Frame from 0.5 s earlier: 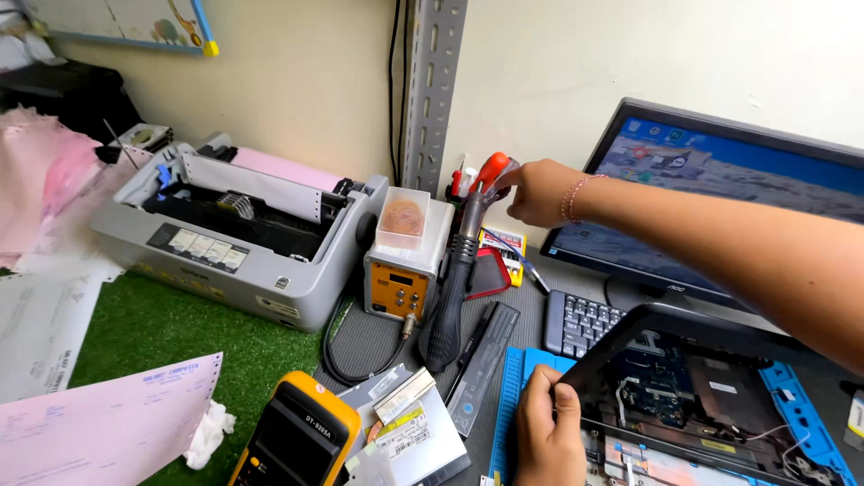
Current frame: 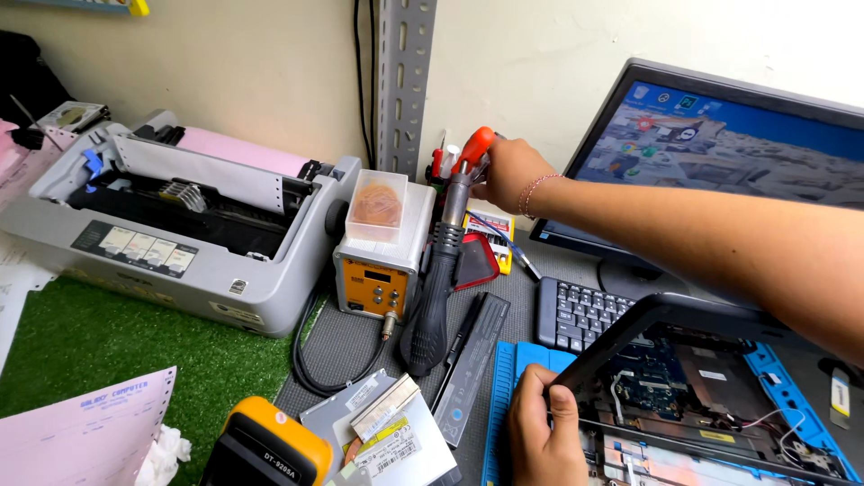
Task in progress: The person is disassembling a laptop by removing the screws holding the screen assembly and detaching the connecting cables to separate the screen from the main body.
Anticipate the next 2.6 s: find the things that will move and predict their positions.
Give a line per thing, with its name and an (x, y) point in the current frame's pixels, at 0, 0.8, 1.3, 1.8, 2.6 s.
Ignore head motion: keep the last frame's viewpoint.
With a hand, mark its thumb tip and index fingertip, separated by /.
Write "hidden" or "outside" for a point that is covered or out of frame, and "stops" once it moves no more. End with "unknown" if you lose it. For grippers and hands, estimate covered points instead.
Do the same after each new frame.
metal tweezers: hidden (796, 179) outside outside outside
left hand: (556, 386)/(564, 403) (550, 374)/(554, 395) (529, 372)/(530, 387) (525, 368)/(526, 364) (508, 364)/(507, 363)
right hand: (473, 193)/(482, 179) outside/(841, 151) outside outside outside

